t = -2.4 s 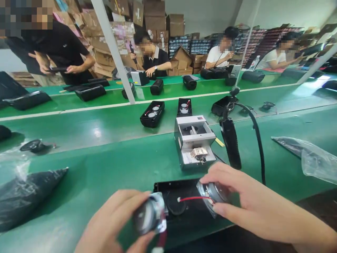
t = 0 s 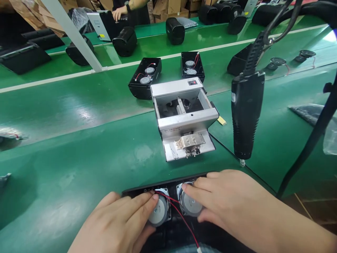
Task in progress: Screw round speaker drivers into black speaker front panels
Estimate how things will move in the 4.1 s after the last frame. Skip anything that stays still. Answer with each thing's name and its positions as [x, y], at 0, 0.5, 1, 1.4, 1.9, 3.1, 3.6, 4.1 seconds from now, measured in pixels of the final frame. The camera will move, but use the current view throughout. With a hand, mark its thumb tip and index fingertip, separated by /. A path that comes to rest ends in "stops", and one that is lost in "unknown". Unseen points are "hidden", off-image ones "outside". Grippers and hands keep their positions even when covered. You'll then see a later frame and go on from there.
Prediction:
round silver speaker driver: [158, 208] [159, 208] [158, 209] [158, 211] [158, 212] [159, 210] [152, 209] [147, 197]
round silver speaker driver: [191, 200] [190, 200] [190, 200] [190, 201] [190, 203] [190, 200] [186, 202] [180, 202]
left hand: [151, 213]/[159, 202] [157, 214]/[160, 202] [159, 217]/[161, 206] [159, 218]/[160, 206] [152, 215]/[159, 204] [151, 211]/[160, 205] [135, 213]/[152, 193] [166, 216]/[177, 197]
right hand: [199, 219]/[185, 192] [200, 216]/[185, 191] [199, 212]/[184, 191] [198, 218]/[185, 191] [199, 212]/[185, 192] [202, 214]/[187, 192] [226, 172]/[223, 148] unknown

